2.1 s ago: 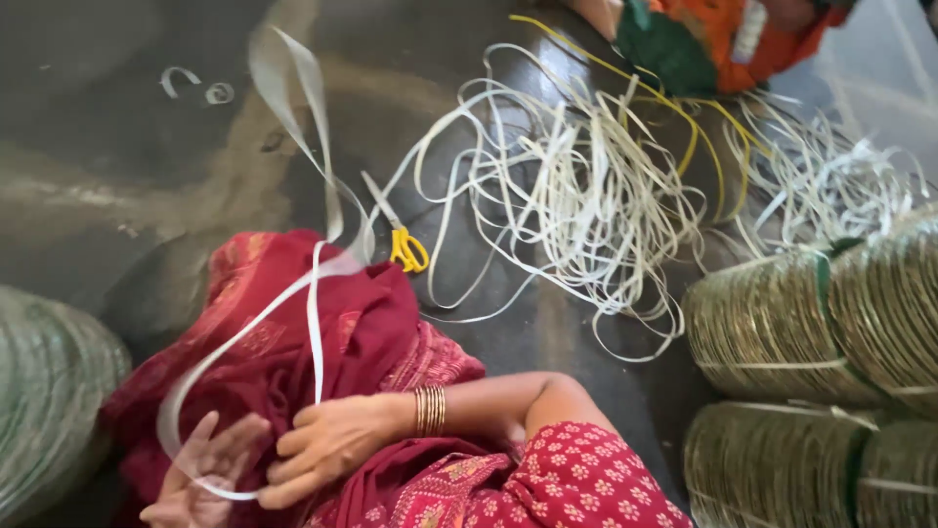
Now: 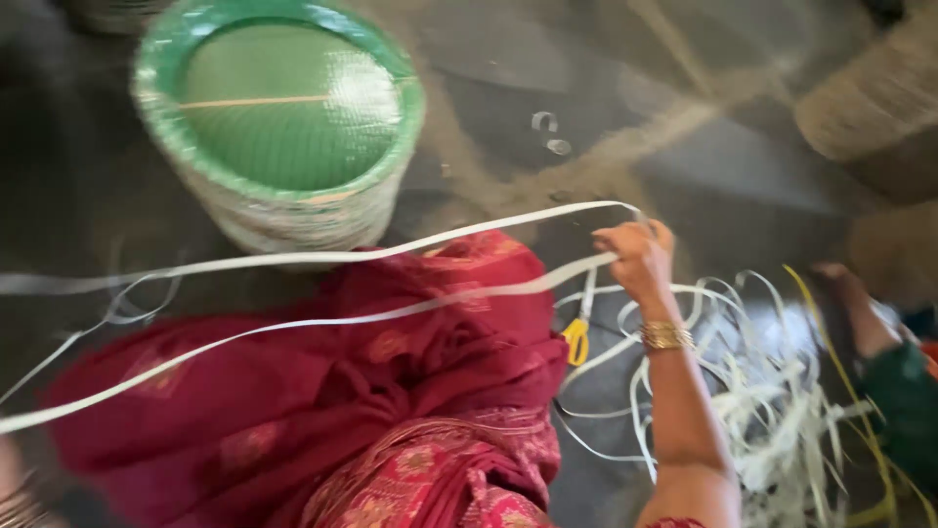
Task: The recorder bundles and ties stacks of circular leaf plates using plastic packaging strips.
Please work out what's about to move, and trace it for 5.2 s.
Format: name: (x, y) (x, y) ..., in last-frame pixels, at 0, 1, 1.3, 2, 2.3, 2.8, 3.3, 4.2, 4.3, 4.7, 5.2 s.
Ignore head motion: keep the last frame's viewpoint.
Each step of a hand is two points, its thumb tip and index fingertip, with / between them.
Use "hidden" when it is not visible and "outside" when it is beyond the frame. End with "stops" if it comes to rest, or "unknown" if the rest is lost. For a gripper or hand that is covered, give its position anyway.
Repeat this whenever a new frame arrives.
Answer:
white plastic packaging strip: (374, 254) (344, 304) (360, 300) (362, 302) (369, 302) (376, 285) (396, 285) (386, 244) (384, 246) (366, 257) (432, 271)
left hand: (21, 378)/(26, 396) (356, 349)/(369, 315) (379, 346)/(392, 318) (389, 345)/(403, 314) (393, 349)/(418, 318) (409, 365)/(424, 321) (368, 330)/(385, 310) (366, 335)/(363, 323) (368, 339)/(365, 325) (372, 350)/(362, 337) (383, 368)/(377, 348)
right hand: (602, 250)/(595, 235) (362, 330)/(366, 297) (383, 317)/(379, 293) (396, 311)/(390, 306) (421, 295)/(410, 308) (480, 245)/(467, 247) (407, 308)/(410, 290) (385, 317)/(384, 315) (383, 319)/(382, 318) (389, 331)/(387, 322) (396, 343)/(395, 338)

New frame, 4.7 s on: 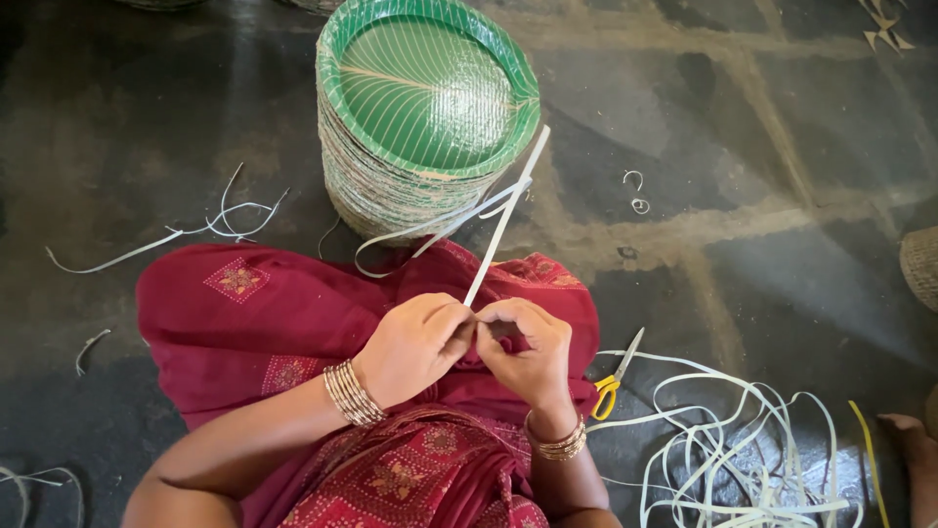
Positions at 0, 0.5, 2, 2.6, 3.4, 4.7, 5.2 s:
white plastic packaging strip: (491, 252) (544, 284) (509, 257) (515, 255) (512, 254) (507, 257) (504, 257)
left hand: (466, 335)/(465, 320) (471, 355)/(477, 335) (475, 354)/(477, 332) (474, 353)/(474, 342) (483, 362)/(480, 343) (478, 341)/(480, 335) (473, 341)/(477, 345)
right hand: (484, 325)/(488, 315) (486, 337)/(488, 333) (492, 340)/(495, 334) (497, 339)/(491, 340) (495, 351)/(497, 347) (501, 325)/(496, 321) (479, 338)/(487, 333)

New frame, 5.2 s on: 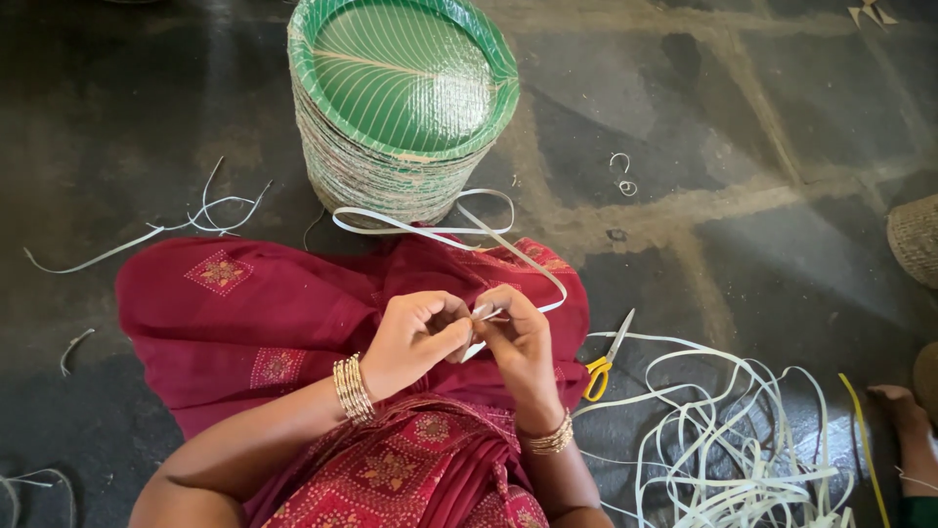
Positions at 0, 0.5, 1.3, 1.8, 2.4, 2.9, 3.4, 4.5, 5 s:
white plastic packaging strip: (495, 241) (495, 241) (497, 239) (495, 240) (463, 268) (488, 263) (494, 264) (476, 287) (414, 262)
left hand: (466, 326)/(470, 329) (465, 317)/(468, 317) (465, 309)/(469, 309) (472, 322)/(475, 320) (455, 291)/(459, 295) (478, 308)/(481, 307) (482, 324)/(480, 321) (419, 272)/(420, 273) (52, 175)/(38, 162)
right hand: (473, 322)/(480, 317) (477, 321)/(477, 311) (477, 322)/(476, 311) (480, 316)/(483, 314) (485, 323)/(491, 299) (497, 311)/(495, 309) (491, 310)/(493, 315) (532, 296)/(532, 300) (701, 325)/(712, 335)

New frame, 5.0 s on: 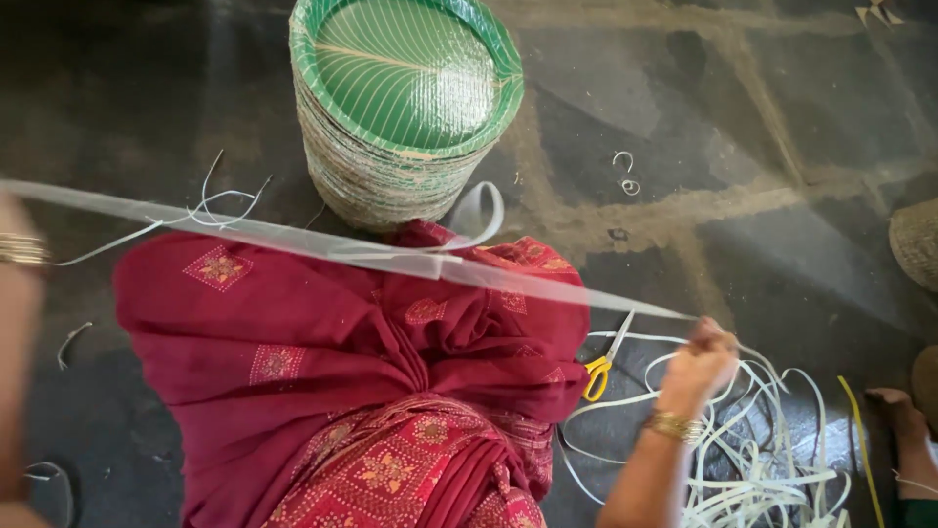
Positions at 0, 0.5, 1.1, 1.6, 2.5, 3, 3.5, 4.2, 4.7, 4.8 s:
white plastic packaging strip: (418, 261) (336, 298) (351, 298) (385, 303) (372, 322) (334, 293) (341, 350) (120, 251) (209, 209) (251, 196)
thin white plastic strand: (616, 302) (519, 307) (541, 314) (536, 335) (610, 356) (501, 301) (476, 268) (583, 295) (635, 350) (591, 299)
left hand: (49, 167)/(35, 153) (82, 209)/(67, 197) (386, 351)/(408, 317) (418, 319)/(420, 316) (55, 188)/(71, 187) (89, 198)/(79, 203) (371, 332)/(366, 320) (70, 238)/(70, 242) (170, 199)/(171, 198) (241, 200)/(242, 172)
right hand: (709, 330)/(719, 340) (649, 347)/(654, 361) (427, 346)/(421, 340) (437, 324)/(428, 330) (758, 385)/(756, 381) (666, 348)/(675, 337) (416, 310)/(408, 294) (663, 327)/(652, 314) (632, 367)/(641, 350) (589, 312)/(591, 285)

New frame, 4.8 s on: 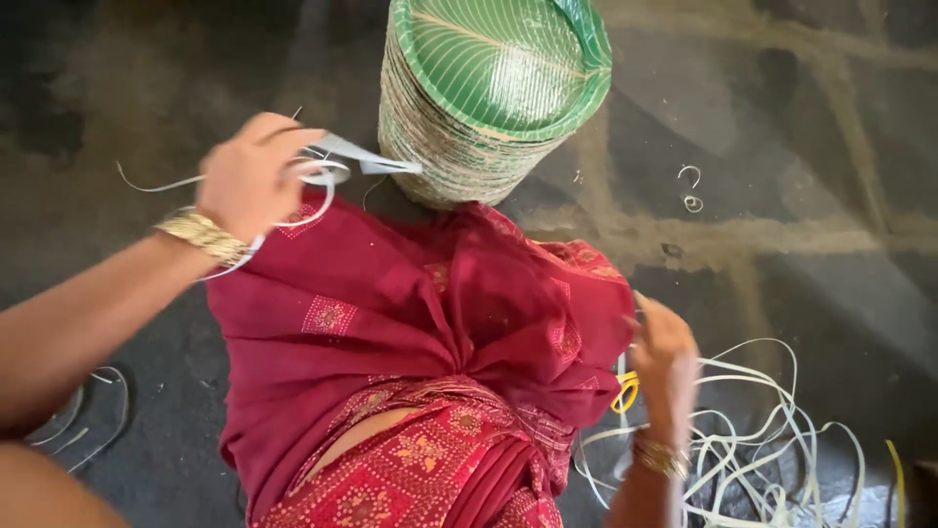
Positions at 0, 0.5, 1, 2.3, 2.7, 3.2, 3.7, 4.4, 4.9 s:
white plastic packaging strip: (315, 164) (414, 236) (477, 211) (408, 231) (353, 231) (312, 227) (341, 216) (354, 226) (358, 229)
thin white plastic strand: (633, 315) (612, 246) stops
left hand: (309, 167)/(314, 140) (413, 235)/(423, 178) (266, 175)/(291, 172) (356, 209)/(352, 205) (396, 200)/(397, 203) (388, 201)/(404, 201) (407, 206)/(411, 202) (425, 226)/(430, 230) (424, 223)/(429, 226)
right hand: (633, 329)/(641, 302) (461, 240)/(455, 218) (696, 251)/(703, 246) (491, 244)/(496, 244) (482, 236)/(485, 235) (475, 231)/(468, 232) (481, 230)/(480, 219) (473, 237)/(474, 222) (460, 241)/(460, 229)

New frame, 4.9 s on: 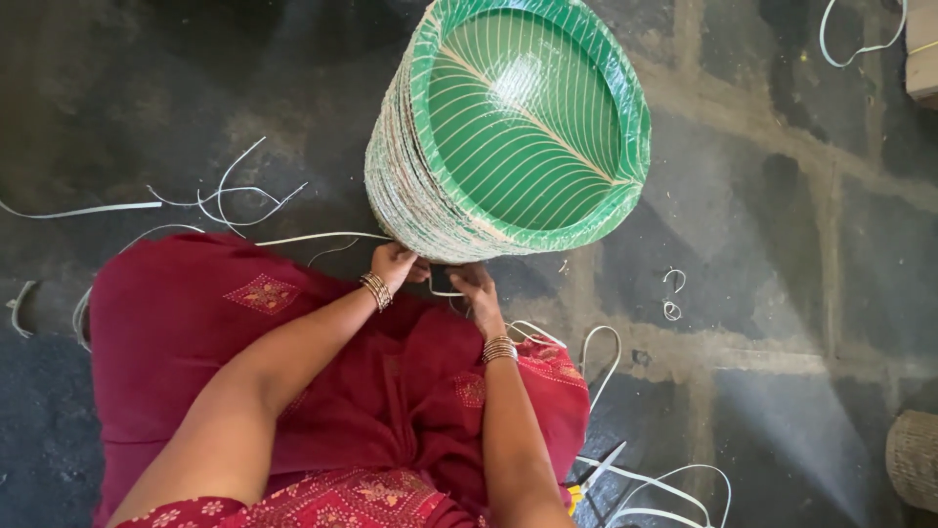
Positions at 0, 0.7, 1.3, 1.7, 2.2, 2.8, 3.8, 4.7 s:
white plastic packaging strip: (344, 235) (333, 235) (308, 209) (315, 197) (285, 139) (282, 36) (421, 14) (418, 79)
left hand: (418, 246)/(421, 250) (419, 250)/(423, 258) (394, 260)/(396, 271) (324, 213)/(311, 211) (244, 96)/(253, 96) outside (431, 145)/(433, 134) (385, 173)/(406, 160)
right hand: (453, 277)/(455, 262) (443, 282)/(440, 274) (497, 244)/(482, 239) (510, 241)/(483, 230) (505, 245)/(477, 236) (476, 258)/(471, 250) (380, 265)/(373, 251) (494, 466)/(486, 447)

